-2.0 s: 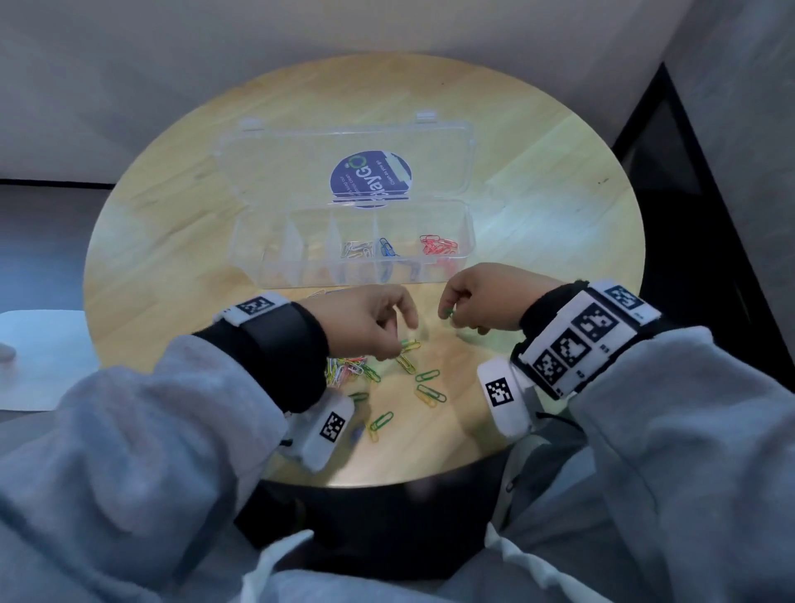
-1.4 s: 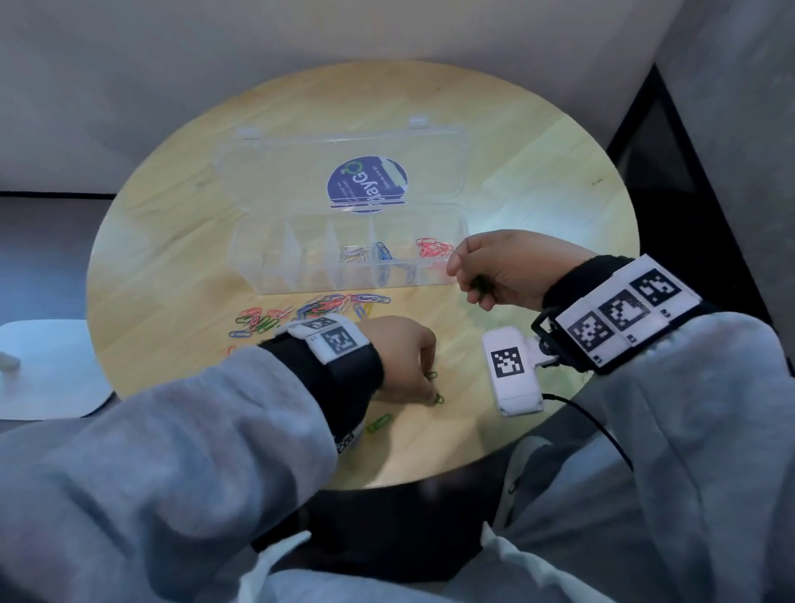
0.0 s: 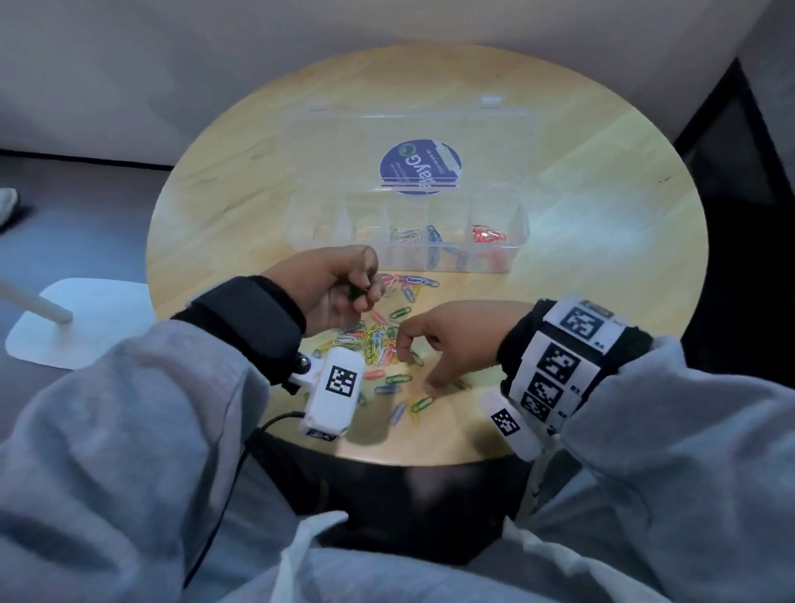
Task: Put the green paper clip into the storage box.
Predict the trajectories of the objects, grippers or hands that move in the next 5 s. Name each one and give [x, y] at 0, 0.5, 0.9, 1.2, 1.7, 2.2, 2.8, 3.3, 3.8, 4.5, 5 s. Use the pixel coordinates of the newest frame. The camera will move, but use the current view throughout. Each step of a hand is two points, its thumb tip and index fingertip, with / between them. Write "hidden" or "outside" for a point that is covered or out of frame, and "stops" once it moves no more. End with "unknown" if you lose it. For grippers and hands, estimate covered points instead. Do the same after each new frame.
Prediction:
bunch of green paper clips: [358, 292] hidden hidden hidden hidden [321, 313] hidden hidden hidden hidden [283, 256]
bunch of green paper clips: hidden hidden hidden hidden hidden [471, 323] hidden hidden hidden hidden [430, 341]
left hand: [363, 289]/[360, 276] [367, 312]/[350, 303] [355, 358]/[365, 353] [355, 387]/[364, 382] [376, 379]/[361, 366] [336, 307]/[322, 292] [325, 356]/[331, 354] [322, 390]/[351, 386] [344, 393]/[348, 383] [339, 296]/[320, 291] [277, 240]/[295, 232]
right hand: [419, 387]/[398, 354] [413, 389]/[398, 380] [416, 391]/[410, 368] [420, 381]/[421, 374] [428, 354]/[429, 352] [441, 317]/[423, 312] [413, 353]/[423, 349] [414, 359]/[418, 354] [414, 361]/[421, 357] [421, 343]/[419, 326] [410, 326]/[399, 340]

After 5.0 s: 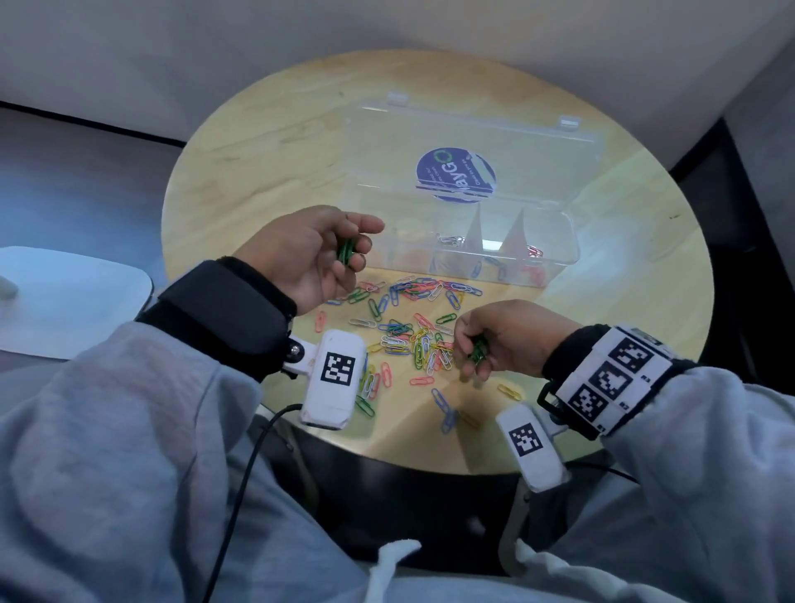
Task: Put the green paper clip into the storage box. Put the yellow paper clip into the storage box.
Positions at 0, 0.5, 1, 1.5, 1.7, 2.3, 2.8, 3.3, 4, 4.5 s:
bunch of green paper clips: [344, 250] [307, 247] [321, 259] [374, 234] [394, 228] [406, 235] stops
bunch of green paper clips: [478, 349] hidden hidden hidden [483, 243] [421, 237] stops
bunch of yellow paper clips: hidden hidden hidden hidden hidden hidden hidden hidden [487, 356] [503, 347]
left hand: [350, 233]/[377, 228] [316, 223]/[328, 223] [311, 237]/[331, 226] [353, 247]/[392, 207] [386, 232]/[415, 199] [402, 205]/[430, 176] [448, 313]/[468, 307] [459, 351]/[475, 355] [462, 361]/[463, 361] [477, 355]/[497, 347]
right hand: [467, 333]/[466, 347] [367, 408]/[370, 390] [373, 394]/[373, 399] [448, 276]/[455, 267] [449, 234]/[458, 232] [440, 220]/[421, 197] [504, 331]/[496, 306] [504, 393]/[495, 342] [498, 359]/[495, 355] [515, 355]/[513, 347]

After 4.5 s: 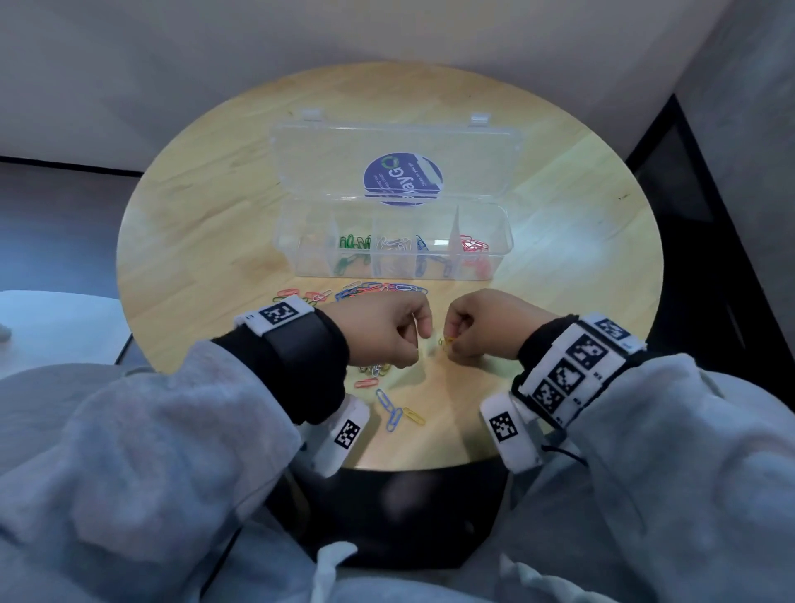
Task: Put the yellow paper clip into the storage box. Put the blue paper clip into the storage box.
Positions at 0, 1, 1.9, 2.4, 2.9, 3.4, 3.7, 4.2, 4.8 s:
bunch of yellow paper clips: hidden hidden [280, 246] [288, 224] [297, 233] [305, 241] stops
bunch of yellow paper clips: [446, 342] [467, 324] [400, 270] [317, 220] [316, 231] [316, 241] stops
left hand: [411, 352]/[425, 342] [413, 398]/[411, 397] [267, 204]/[288, 218] [260, 161]/[296, 180] [332, 223]/[327, 216] [375, 381]/[389, 373] [383, 393]/[388, 394] [363, 334]/[349, 321] [368, 326]/[368, 328]
right hand: [456, 349]/[451, 341] [455, 316]/[451, 317] [409, 276]/[376, 260] [319, 210]/[296, 197] [370, 226]/[356, 219] [411, 351]/[408, 345] [426, 333]/[421, 316] [429, 309]/[414, 291] [434, 333]/[439, 331]

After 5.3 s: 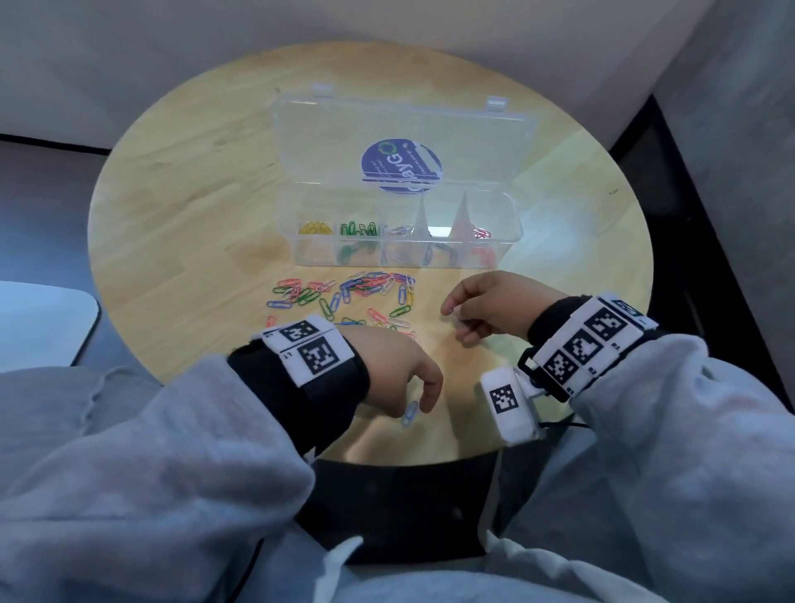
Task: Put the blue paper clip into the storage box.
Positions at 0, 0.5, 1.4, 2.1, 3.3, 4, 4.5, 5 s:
bunch of blue paper clips: hidden hidden [311, 230] [300, 274] hidden hidden hidden [276, 297]
bunch of blue paper clips: hidden hidden hidden [450, 294] hidden hidden hidden [406, 311]
left hand: [401, 399]/[429, 406] [411, 405]/[413, 405] [340, 222]/[325, 215] [331, 250]/[333, 256] [338, 343]/[349, 333] [350, 350]/[364, 345] [352, 343]/[345, 338] [282, 288]/[282, 275]
right hand: [461, 314]/[449, 318] [440, 301]/[422, 298] [401, 279]/[405, 276] [442, 281]/[443, 279] [395, 295]/[398, 294] [405, 311]/[408, 310] [410, 312]/[416, 304] [400, 299]/[387, 307]

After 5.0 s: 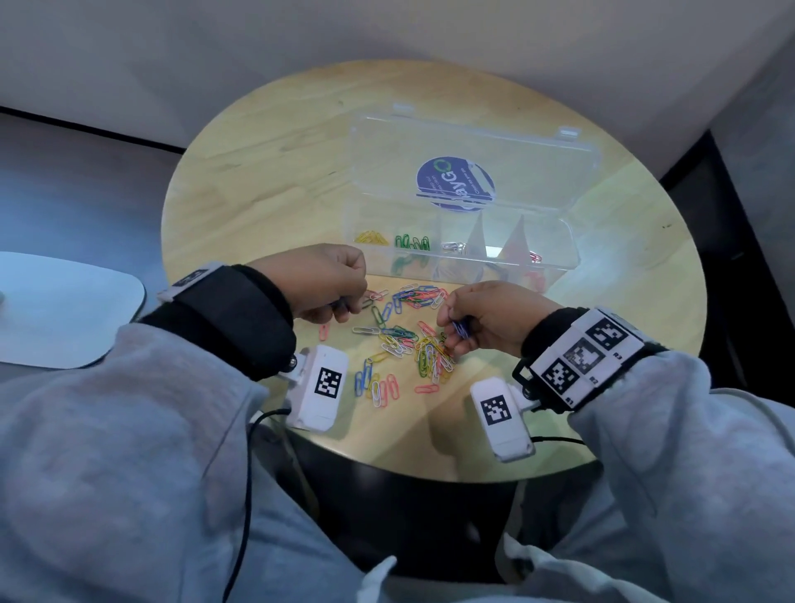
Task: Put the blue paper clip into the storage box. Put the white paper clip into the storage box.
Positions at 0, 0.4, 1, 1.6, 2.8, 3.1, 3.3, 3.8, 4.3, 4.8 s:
bunch of blue paper clips: [342, 303] [356, 296] hidden hidden hidden hidden hidden [375, 269] [463, 231] [492, 251]
bunch of blue paper clips: [461, 328] [495, 327] hidden hidden hidden hidden hidden [493, 286] [522, 237] [502, 252]
left hand: [346, 295]/[352, 283] [396, 286]/[370, 283] [357, 291]/[396, 279] [342, 364]/[372, 372] [368, 372]/[371, 363] [366, 367]/[368, 367] [380, 336]/[377, 339] [389, 244]/[394, 243] [496, 195]/[503, 203] [526, 174]/[531, 194]
right hand: [454, 315]/[443, 323] [472, 314]/[477, 315] [436, 354]/[432, 346] [438, 352]/[427, 345] [457, 362]/[463, 359] [462, 343]/[472, 337] [470, 332]/[452, 323] [501, 285]/[482, 269] [547, 224]/[525, 211] [544, 223]/[529, 215]

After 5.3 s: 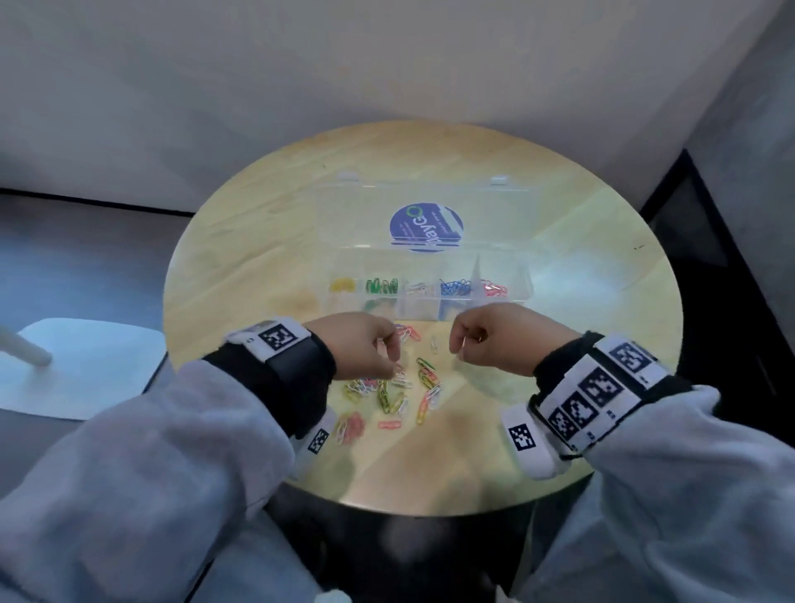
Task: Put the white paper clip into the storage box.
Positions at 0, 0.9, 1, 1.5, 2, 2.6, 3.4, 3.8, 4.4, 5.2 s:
bunch of white paper clips: hidden hidden hidden [367, 345] hidden hidden hidden hidden [382, 331] hidden
bunch of white paper clips: hidden hidden hidden hidden [483, 342] [481, 342] [466, 342] hidden hidden [472, 328]
left hand: [394, 368]/[397, 360] [393, 410]/[397, 409] [397, 405]/[395, 404] [378, 335]/[385, 319] [411, 405]/[405, 374] [403, 394]/[404, 385] [406, 393]/[412, 393] [405, 395]/[402, 395] [388, 324]/[385, 314] [397, 371]/[402, 365]
right hand: [461, 349]/[450, 353] [446, 401]/[446, 401] [449, 404]/[450, 406] [446, 379]/[450, 372] [465, 338]/[462, 327] [455, 331]/[460, 330] [456, 353]/[449, 353] [459, 349]/[442, 348] [453, 358]/[454, 354] [455, 318]/[449, 320]

